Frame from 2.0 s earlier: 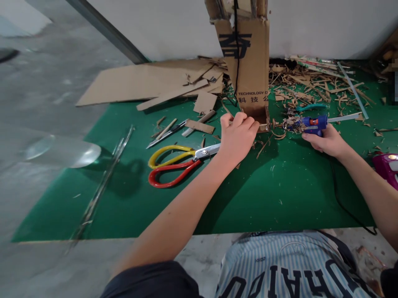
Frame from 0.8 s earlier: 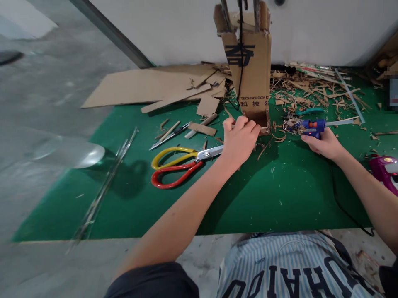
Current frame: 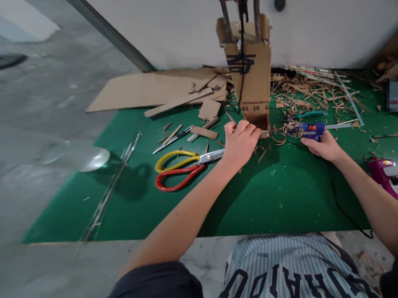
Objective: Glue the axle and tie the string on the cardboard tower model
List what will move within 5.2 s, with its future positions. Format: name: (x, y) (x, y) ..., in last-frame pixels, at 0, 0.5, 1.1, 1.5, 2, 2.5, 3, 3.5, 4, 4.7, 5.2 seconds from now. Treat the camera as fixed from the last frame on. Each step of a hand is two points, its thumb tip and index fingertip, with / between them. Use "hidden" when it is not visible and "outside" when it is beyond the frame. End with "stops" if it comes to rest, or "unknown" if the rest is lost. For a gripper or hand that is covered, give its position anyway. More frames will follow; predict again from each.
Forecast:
blue hot glue gun: (310, 131) (310, 131) (310, 129) (308, 127) (309, 128) (308, 128) (309, 124) stops
right hand: (297, 140)/(309, 146) (297, 142)/(309, 145) (298, 138)/(307, 142) (295, 137)/(307, 141) (298, 138)/(314, 145) (298, 138)/(309, 144) (297, 133)/(299, 138) (299, 127)/(304, 138) (300, 125)/(308, 139) stops

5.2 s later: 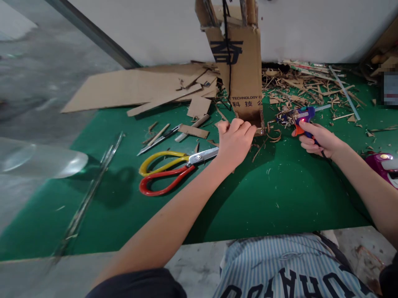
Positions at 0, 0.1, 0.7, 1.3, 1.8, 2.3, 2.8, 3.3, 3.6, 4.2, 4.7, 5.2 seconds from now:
right hand: (296, 121)/(304, 134) (296, 121)/(302, 134) (296, 122)/(299, 134) (294, 126)/(296, 135) stops

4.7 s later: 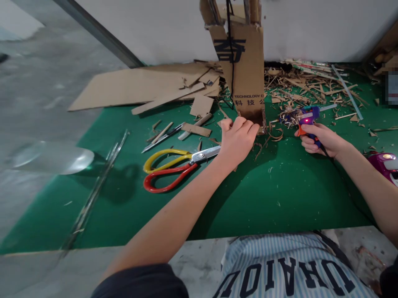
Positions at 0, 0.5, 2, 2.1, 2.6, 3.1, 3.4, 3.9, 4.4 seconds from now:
blue hot glue gun: (307, 117) (306, 118) (305, 124) (304, 125) (306, 123) stops
right hand: (297, 127)/(301, 135) (296, 128)/(302, 135) (292, 135)/(294, 136) (292, 135)/(294, 136) (293, 133)/(296, 136) (294, 133)/(299, 137) (295, 135)/(302, 139) stops

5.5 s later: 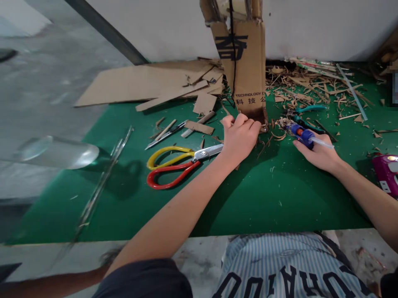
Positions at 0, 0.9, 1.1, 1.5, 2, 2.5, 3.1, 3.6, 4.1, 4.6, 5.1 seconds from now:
blue hot glue gun: (302, 135) (293, 144) (303, 149) (311, 126) (311, 123) (303, 139) (297, 139) (297, 139) (293, 141) stops
right hand: (294, 142)/(298, 142) (298, 147)/(292, 138) (302, 148)/(298, 141) (311, 132)/(313, 122) (313, 130)/(316, 119) (302, 146)/(298, 135) (297, 145)/(298, 141) (297, 145)/(296, 138) (295, 146)/(292, 135) stops

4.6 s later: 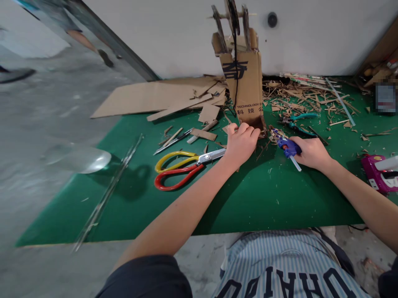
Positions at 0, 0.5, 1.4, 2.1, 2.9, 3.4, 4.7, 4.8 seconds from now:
blue hot glue gun: (288, 147) (287, 147) (288, 147) (306, 129) (303, 130) stops
right hand: (290, 150)/(287, 142) (289, 150)/(287, 142) (289, 150)/(287, 142) (295, 135)/(297, 137) (291, 139)/(297, 141) (290, 141)/(297, 143) stops

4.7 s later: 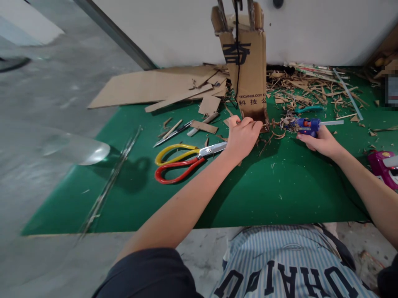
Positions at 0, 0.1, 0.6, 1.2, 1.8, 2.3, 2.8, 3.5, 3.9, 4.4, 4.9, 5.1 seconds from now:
blue hot glue gun: (307, 126) (307, 126) (305, 122) (308, 125) (308, 125) (309, 125) (308, 123) (309, 123) (310, 125) (294, 144) (287, 147) (287, 148)
right hand: (295, 136)/(303, 138) (295, 136)/(304, 139) (293, 131)/(300, 135) (298, 136)/(304, 138) (297, 135)/(304, 139) (297, 134)/(303, 137) (297, 132)/(301, 136) (298, 132)/(302, 137) (297, 135)/(303, 139) (296, 150)/(295, 141) (293, 151)/(296, 146) (292, 152)/(296, 148)

